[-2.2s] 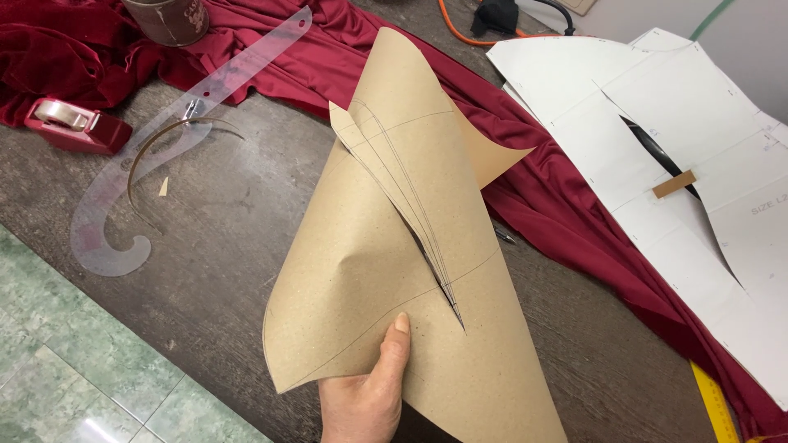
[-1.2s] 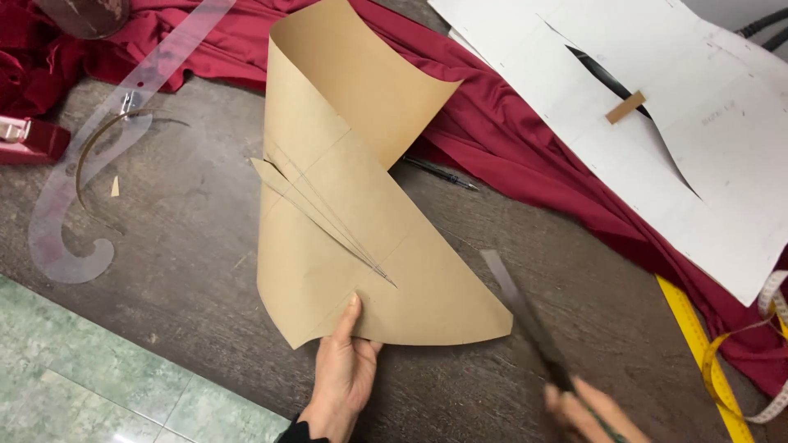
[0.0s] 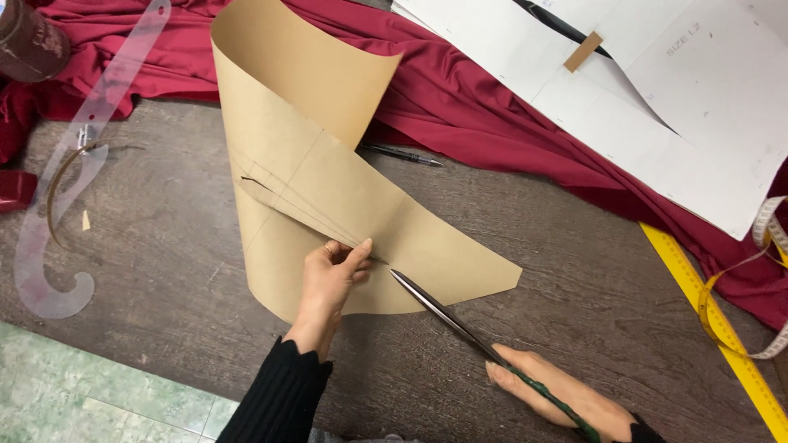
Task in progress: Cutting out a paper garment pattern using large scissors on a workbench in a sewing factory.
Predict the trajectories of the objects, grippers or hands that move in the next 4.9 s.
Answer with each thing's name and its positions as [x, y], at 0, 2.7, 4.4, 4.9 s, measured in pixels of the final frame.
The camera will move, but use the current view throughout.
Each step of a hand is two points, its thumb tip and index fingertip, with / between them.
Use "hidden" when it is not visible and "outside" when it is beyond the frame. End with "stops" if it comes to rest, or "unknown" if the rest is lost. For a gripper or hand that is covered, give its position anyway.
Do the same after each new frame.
brown paper garment pattern: [320, 191] [308, 197] [315, 198] [334, 203]
large green-handled scissors: [495, 357] [519, 362] [518, 346] [516, 344]
left hand: [369, 241]/[364, 255] [338, 238]/[327, 259] [354, 241]/[362, 268] [364, 253]/[374, 274]
right hand: [501, 381]/[494, 350] [588, 403]/[556, 431] [540, 397]/[548, 399] [537, 397]/[552, 396]

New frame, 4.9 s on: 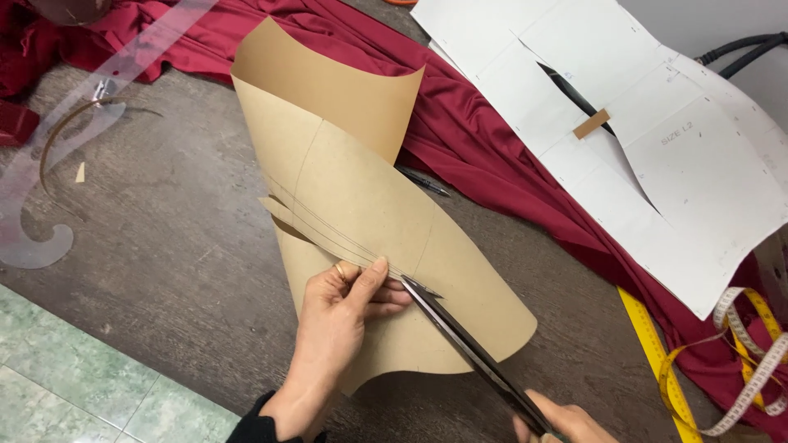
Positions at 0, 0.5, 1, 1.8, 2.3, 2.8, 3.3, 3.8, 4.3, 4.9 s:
brown paper garment pattern: [363, 209] [352, 209] [352, 210] [355, 204] [354, 208] [346, 205] [333, 208] [347, 204] [361, 207] [358, 227]
large green-handled scissors: [499, 381] [493, 372] [489, 364] [495, 382] [497, 383] [501, 386] [508, 379] [528, 391] [527, 404] [444, 263]
left hand: [383, 263]/[386, 285] [384, 258]/[390, 281] [381, 260]/[386, 285] [371, 258]/[367, 267] [371, 256]/[364, 270] [368, 252]/[349, 275] [360, 246]/[343, 264] [372, 247]/[361, 255] [394, 269]/[378, 277] [419, 318]/[406, 323]

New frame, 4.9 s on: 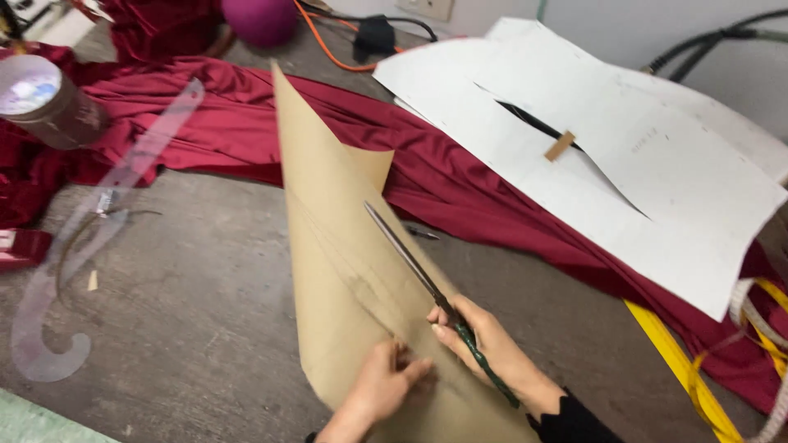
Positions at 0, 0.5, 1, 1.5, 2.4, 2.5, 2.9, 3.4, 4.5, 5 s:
brown paper garment pattern: [357, 283] [307, 272] [407, 279] [385, 259] [281, 276] [288, 275] [298, 285] [300, 292] stops
large green-handled scissors: [443, 304] [438, 308] [544, 335] [539, 344] [487, 298] [495, 296] [509, 334] [503, 330] [494, 334] [496, 334]
left hand: [430, 360]/[418, 368] [336, 317]/[315, 347] [270, 291]/[305, 314] [241, 209]/[259, 203] [390, 328]/[382, 284] [392, 331]/[382, 286] [389, 332]/[368, 303] [366, 330]/[363, 324] [346, 329]/[343, 313] [352, 327]/[341, 316]
right hand: [434, 326]/[432, 320] [425, 332]/[437, 336] [543, 362]/[554, 359] [534, 365]/[554, 370] [493, 327]/[500, 308] [495, 315]/[508, 302] [500, 349]/[512, 358] [503, 349]/[512, 353] [499, 357]/[512, 358] [498, 359]/[511, 358]

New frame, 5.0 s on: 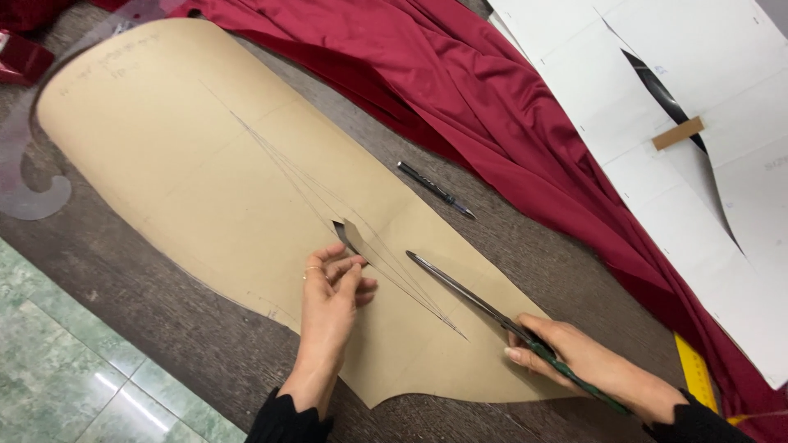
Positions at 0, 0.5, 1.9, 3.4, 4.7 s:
brown paper garment pattern: [302, 209] [307, 200] [332, 206] [315, 208] [369, 262]
large green-handled scissors: [511, 325] [514, 329] [532, 385] [524, 385] [562, 372]
left hand: [352, 266]/[344, 250] [351, 269]/[355, 246] [423, 277]/[426, 272] [425, 286]/[415, 267] [442, 295]/[423, 281]
right hand: [506, 352]/[519, 355] [506, 353]/[517, 358] [526, 403]/[549, 412] [553, 401]/[536, 427] [572, 396]/[568, 400]

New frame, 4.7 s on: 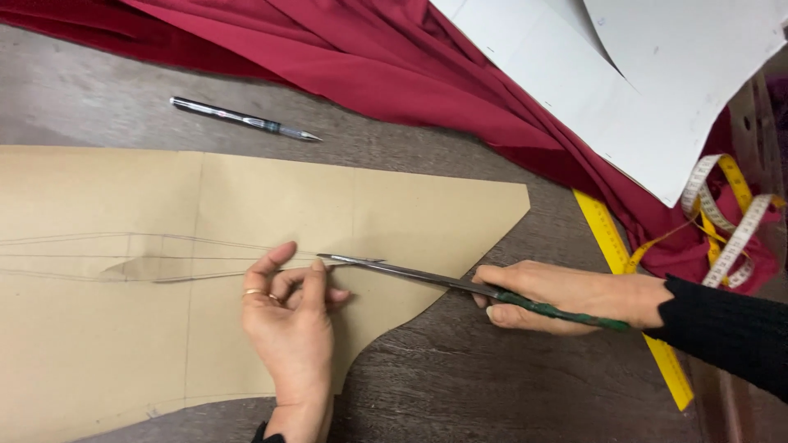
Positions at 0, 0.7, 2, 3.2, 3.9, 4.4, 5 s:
brown paper garment pattern: [185, 271] [174, 265] [162, 266] stops
large green-handled scissors: [474, 288] [490, 295] [483, 301] [481, 299] [481, 291] [481, 290] [489, 296]
right hand: [487, 313]/[488, 312] [508, 315]/[495, 322] [499, 323]/[477, 289] [490, 321]/[477, 322] [490, 313]/[492, 324] [488, 309]/[504, 324] [492, 315]/[502, 328]

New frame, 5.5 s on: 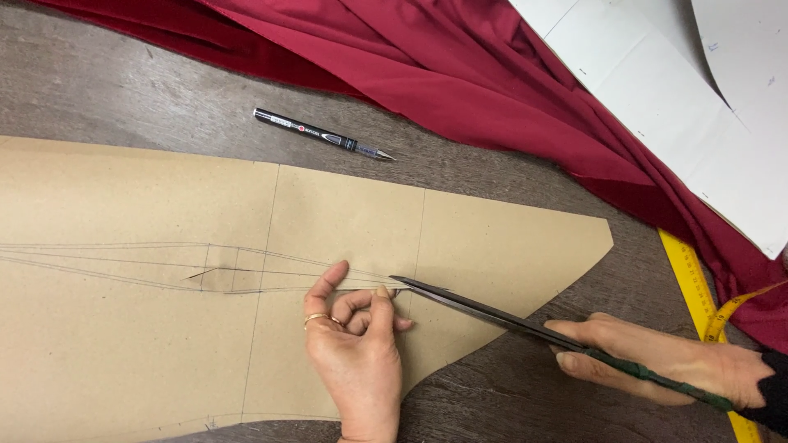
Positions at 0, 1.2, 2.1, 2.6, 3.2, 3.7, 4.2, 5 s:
brown paper garment pattern: [228, 277] [227, 278] [216, 280] [215, 280] [210, 279] [209, 278] stops
large green-handled scissors: [552, 337] [556, 330] [549, 327] [549, 327] [533, 320] [536, 315] [526, 313] [522, 311]
left hand: [382, 289]/[344, 270] [381, 290]/[343, 270] [336, 324]/[347, 292] [334, 329]/[345, 292] [333, 329]/[337, 289] stops
right hand: [557, 360]/[567, 375] [557, 352]/[574, 365] [551, 355]/[561, 365] [555, 353]/[542, 362] [531, 344]/[547, 354] [534, 338]/[558, 344] [524, 337]/[550, 343] [520, 333]/[539, 343]

